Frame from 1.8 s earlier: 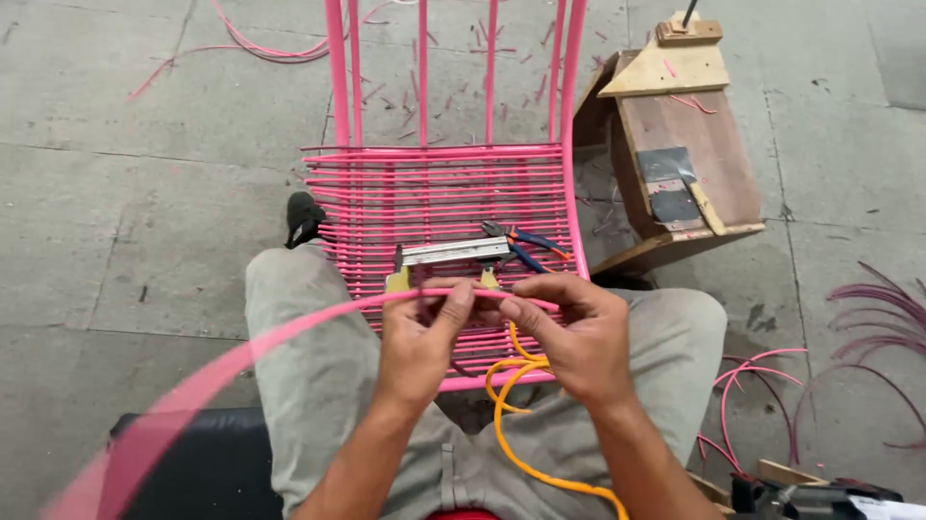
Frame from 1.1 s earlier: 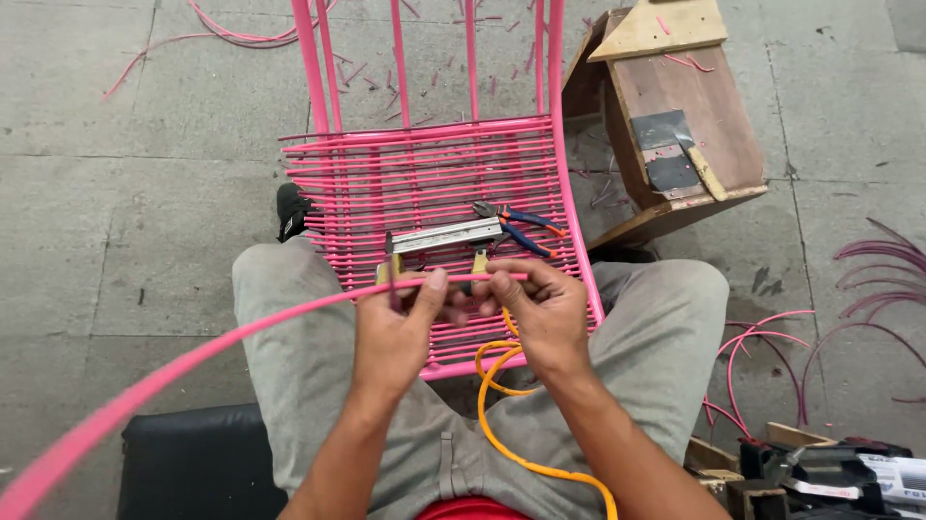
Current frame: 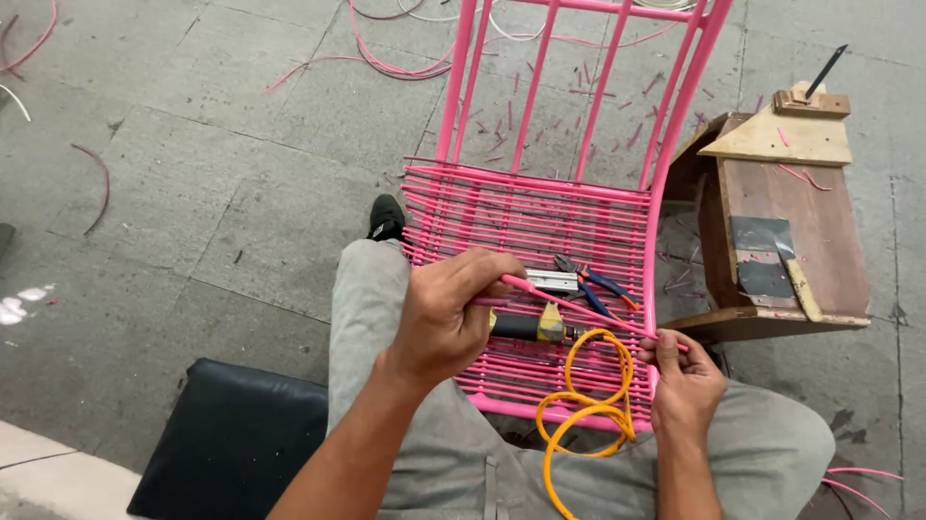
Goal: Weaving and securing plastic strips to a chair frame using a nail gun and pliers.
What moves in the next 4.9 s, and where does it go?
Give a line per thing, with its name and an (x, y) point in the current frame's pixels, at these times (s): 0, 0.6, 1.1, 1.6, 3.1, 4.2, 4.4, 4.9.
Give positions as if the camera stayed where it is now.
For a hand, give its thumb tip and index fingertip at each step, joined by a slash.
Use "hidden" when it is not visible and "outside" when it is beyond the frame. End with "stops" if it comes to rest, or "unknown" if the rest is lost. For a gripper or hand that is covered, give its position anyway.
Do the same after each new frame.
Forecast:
pink plastic strip: (514, 283) (486, 318) (513, 332) (511, 335) (480, 217) (475, 218) (483, 216) (500, 211)
dark purple plastic strip: (485, 302) (601, 246) (633, 256) (549, 336) (515, 249) (513, 218) stops
yellow pneumatic nail gun: (517, 318) (517, 318) (517, 318) (517, 318) (517, 318) (588, 263) (579, 270) (619, 278)
left hand: (483, 287)/(517, 268) (570, 246)/(579, 252) (608, 275)/(599, 288) (604, 277)/(587, 296) (608, 237)/(599, 240) (597, 209)/(591, 206) (600, 196)/(589, 205) (595, 210)/(588, 205)
right hand: (664, 337)/(660, 331) (630, 269)/(641, 230) (756, 261)/(745, 257) (628, 277)/(624, 269) (618, 231)/(617, 229) (450, 389)/(441, 357) (440, 364)/(431, 342) (595, 405)/(592, 394)

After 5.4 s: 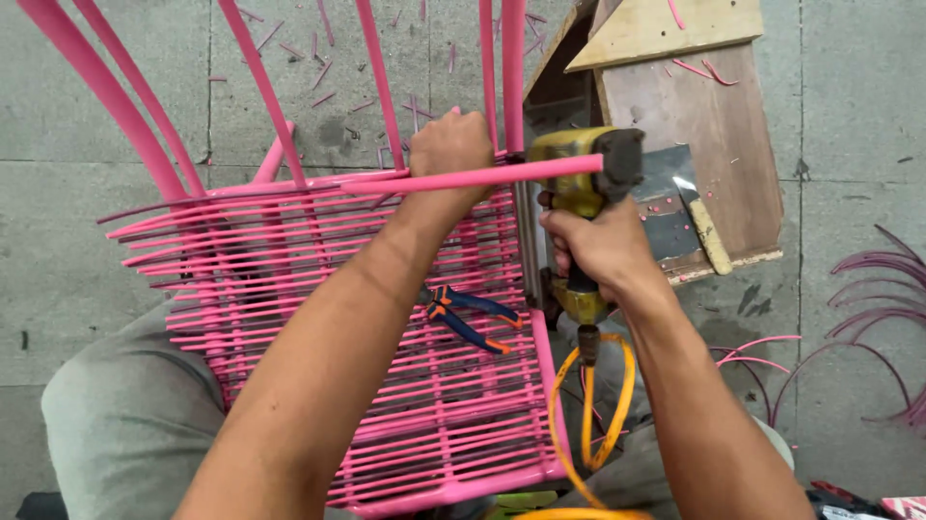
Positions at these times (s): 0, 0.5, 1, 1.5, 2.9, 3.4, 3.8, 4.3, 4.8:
pink plastic strip: (362, 185) (362, 182) (367, 180) (367, 176) (326, 174) (255, 204) (241, 223) (315, 204) (319, 219)
dark purple plastic strip: (383, 201) (391, 196) (391, 195) (390, 195) (369, 191) (298, 199) (287, 204) (343, 194) (368, 193)
yellow pneumatic nail gun: (582, 209) (580, 201) (579, 202) (578, 203) (612, 220) (642, 260) (620, 268) (591, 217) (586, 207)
left hand: (483, 145)/(473, 144) (479, 138)/(473, 144) (479, 148)/(474, 146) (477, 146)/(473, 140) (466, 139)/(457, 135) (422, 163)/(415, 156) (409, 174)/(391, 164) (427, 150)/(423, 148) (476, 153)/(462, 149)
right hand: (543, 214)/(549, 207) (555, 213)/(554, 191) (552, 213)/(553, 199) (551, 214)/(547, 202) (580, 236)/(589, 231) (606, 266)/(616, 261) (588, 280)/(597, 262) (558, 226)/(561, 209) (557, 220)/(561, 214)

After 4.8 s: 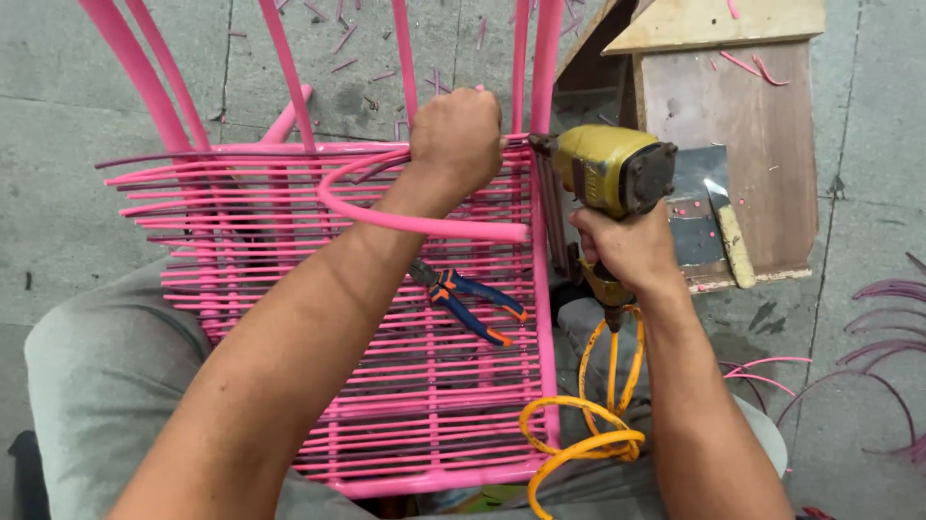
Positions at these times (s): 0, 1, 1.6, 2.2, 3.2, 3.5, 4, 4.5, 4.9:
pink plastic strip: (327, 191) (388, 165) (391, 165) (389, 160) (368, 160) (316, 114) (355, 144) (256, 142) (273, 145)
dark purple plastic strip: (379, 168) (392, 179) (395, 180) (400, 174) hidden hidden hidden (261, 156) (278, 162)
yellow pneumatic nail gun: (608, 202) (607, 199) (606, 201) (620, 197) (642, 194) (676, 191) (690, 191) (700, 199) (599, 222)
left hand: (496, 135)/(482, 129) (499, 129)/(494, 130) (500, 130)/(497, 128) (512, 118)/(506, 120) (493, 131)/(494, 119) (508, 145)/(509, 139) (506, 147)/(492, 147) (406, 137)/(392, 130) (400, 144)/(399, 136)
right hand: (575, 213)/(580, 207) (575, 214)/(577, 204) (574, 213)/(576, 208) (587, 211)/(580, 189) (603, 214)/(609, 195) (635, 205)/(645, 185) (648, 198)/(661, 186) (649, 211)/(664, 194) (563, 240)/(567, 212)

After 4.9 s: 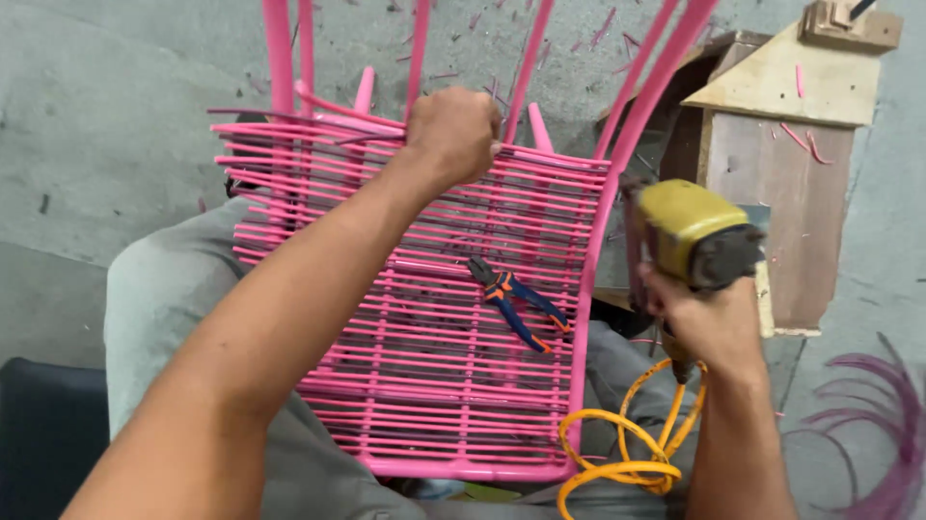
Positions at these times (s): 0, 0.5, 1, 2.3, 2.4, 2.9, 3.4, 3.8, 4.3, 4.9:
pink plastic strip: (369, 123) (385, 139) (369, 136) (404, 103) (405, 104) (406, 103) (396, 104) (381, 122) (331, 127) (348, 125)
dark purple plastic strip: (369, 140) (387, 157) (364, 158) (416, 150) (416, 151) (418, 147) (402, 153) (388, 158) hidden hidden
yellow pneumatic nail gun: (687, 260) (704, 237) (703, 249) (577, 201) (577, 201) (573, 200) (558, 202) (607, 284) (513, 221) (467, 177)
pink woven chair frame: (434, 238) (432, 244) (447, 232) (435, 240) (436, 240) (438, 239) (434, 246) (423, 264) (403, 239) (388, 236)
left hand: (490, 149)/(490, 141) (489, 143)/(492, 146) (497, 145)/(496, 137) (507, 134)/(512, 128) (507, 135)/(513, 128) (509, 131)/(514, 124) (501, 121)/(504, 121) (479, 136)/(482, 135) (401, 122)/(403, 123) (412, 124)/(416, 126)
right hand: (647, 269)/(658, 246) (651, 242)/(664, 225) (659, 257)/(673, 256) (548, 222)/(547, 201) (548, 222)/(547, 200) (547, 219)/(542, 202) (537, 213)/(538, 172) (572, 308)/(578, 273) (494, 247)/(497, 215) (450, 200)/(449, 168)

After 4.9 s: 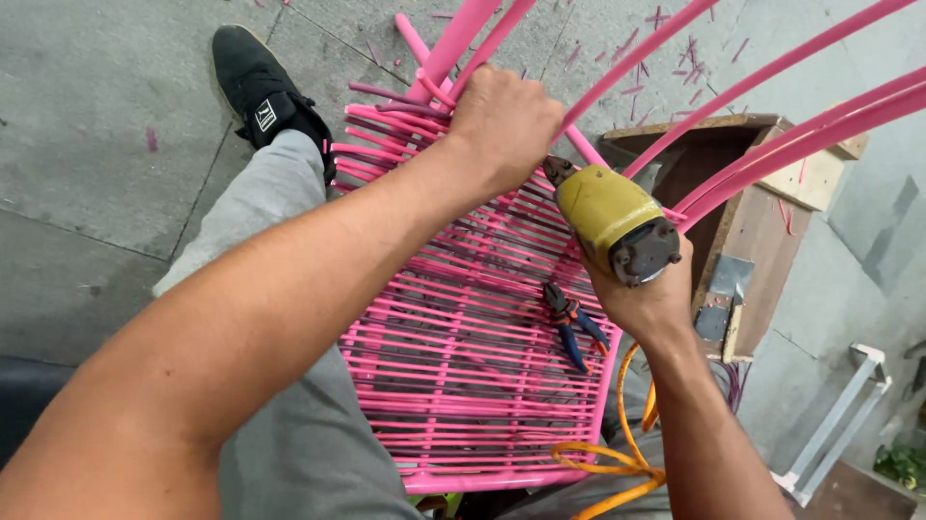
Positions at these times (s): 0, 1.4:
yellow pneumatic nail gun: (612, 228) (595, 210)
left hand: (531, 131)/(529, 132) (535, 112)/(533, 111)

